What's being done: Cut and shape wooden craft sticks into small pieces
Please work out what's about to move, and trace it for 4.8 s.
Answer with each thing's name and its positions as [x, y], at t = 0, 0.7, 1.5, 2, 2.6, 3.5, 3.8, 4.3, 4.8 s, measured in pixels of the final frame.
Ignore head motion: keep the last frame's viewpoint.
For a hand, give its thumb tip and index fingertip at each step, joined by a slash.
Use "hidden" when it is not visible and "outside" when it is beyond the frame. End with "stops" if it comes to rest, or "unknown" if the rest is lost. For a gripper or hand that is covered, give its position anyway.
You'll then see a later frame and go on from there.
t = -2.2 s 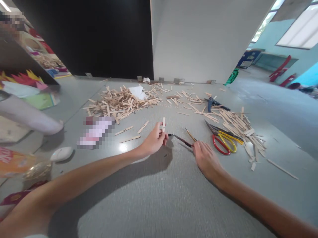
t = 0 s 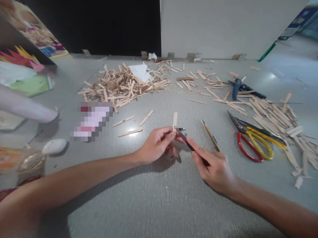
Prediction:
wooden craft stick: [174, 124] [173, 124] [188, 147] [189, 148] [187, 151] [188, 141] [188, 143] [186, 147] [186, 149]
maroon craft knife: [190, 145] [199, 140] [201, 135] stops
left hand: [182, 132]/[181, 141] [181, 130]/[176, 133] [184, 149]/[190, 146] [185, 151]/[187, 152] [185, 152]/[183, 153] [181, 137]/[179, 146] [182, 138]/[180, 146] [185, 150]/[176, 157] [183, 150]/[179, 157]
right hand: [193, 152]/[184, 140] [201, 143]/[194, 137] [200, 144]/[191, 144] [198, 145]/[188, 145] [196, 147]/[186, 148] [199, 146]/[193, 141] [199, 145]/[195, 143] [198, 147]/[193, 146] [197, 148]/[191, 151]

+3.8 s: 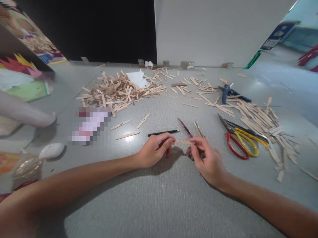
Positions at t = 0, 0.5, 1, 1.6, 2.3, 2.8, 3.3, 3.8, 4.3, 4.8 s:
scissors with red and yellow handles: [236, 136] [236, 136] [236, 136] [236, 136] [236, 136] [236, 136] [231, 127] [226, 118] [246, 177] [227, 198]
wooden craft stick: [181, 143] [180, 147] [180, 149] [181, 149] [180, 147] [180, 138] [178, 139] [180, 142] [184, 126] [189, 121]
maroon craft knife: [189, 133] [189, 133] [188, 135] [190, 136] [191, 139] [188, 135] [194, 141] stops
left hand: [176, 139]/[174, 147] [179, 149]/[171, 156] [177, 150]/[174, 157] [176, 151]/[178, 153] [178, 149]/[174, 149] [176, 138]/[171, 141] [178, 141]/[167, 143] [180, 144]/[171, 145] [174, 117]/[175, 120] [180, 114]/[182, 118]
right hand: [192, 145]/[188, 143] [191, 146]/[187, 146] [189, 148]/[185, 150] [190, 148]/[186, 149] [191, 147]/[188, 148] [197, 139]/[193, 138] unknown

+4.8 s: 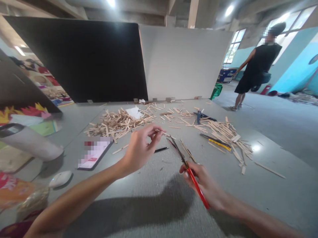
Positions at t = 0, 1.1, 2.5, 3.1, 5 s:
scissors with red and yellow handles: [189, 171] [182, 169] [183, 181] [184, 182] hidden
wooden craft stick: [167, 135] [160, 147] [163, 144] [164, 144] [162, 148]
left hand: [162, 132]/[164, 134] [161, 133]/[163, 136] [166, 138]/[169, 149] [166, 140]/[170, 151] [166, 139]/[166, 151]
right hand: [177, 169]/[183, 180] [183, 179]/[179, 192] [186, 197]/[188, 214] [185, 196]/[194, 214] unknown

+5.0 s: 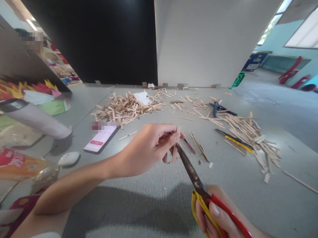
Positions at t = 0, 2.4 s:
wooden craft stick: [176, 145] [168, 154]
left hand: [182, 134]/[181, 150] [180, 144]/[177, 160]

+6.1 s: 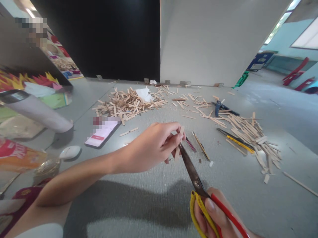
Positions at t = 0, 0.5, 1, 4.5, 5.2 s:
left hand: [186, 135]/[179, 147] [186, 136]/[181, 149] [187, 136]/[181, 150] [188, 133]/[188, 148] [188, 134]/[188, 147]

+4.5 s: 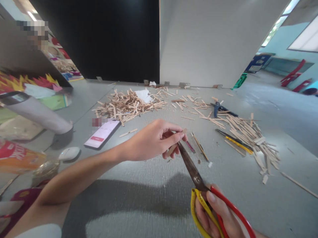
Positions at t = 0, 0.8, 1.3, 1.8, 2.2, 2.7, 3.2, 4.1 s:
scissors with red and yellow handles: [202, 188] [205, 188] [205, 180] [203, 181] [204, 184] hidden hidden [185, 193]
wooden craft stick: [176, 144] [177, 142] [176, 130] [174, 132] [174, 126] [187, 132] [190, 134] [187, 143]
left hand: [187, 134]/[187, 149] [186, 135]/[187, 147] [180, 127]/[180, 139] [178, 137]/[180, 133] [178, 128]/[185, 130] [186, 143]/[200, 140] [190, 147]/[196, 143] [188, 152]/[198, 152]
right hand: [204, 189]/[203, 231] [208, 186]/[212, 231] [209, 176]/[212, 220] [206, 177]/[205, 219] [206, 184]/[201, 223] unknown

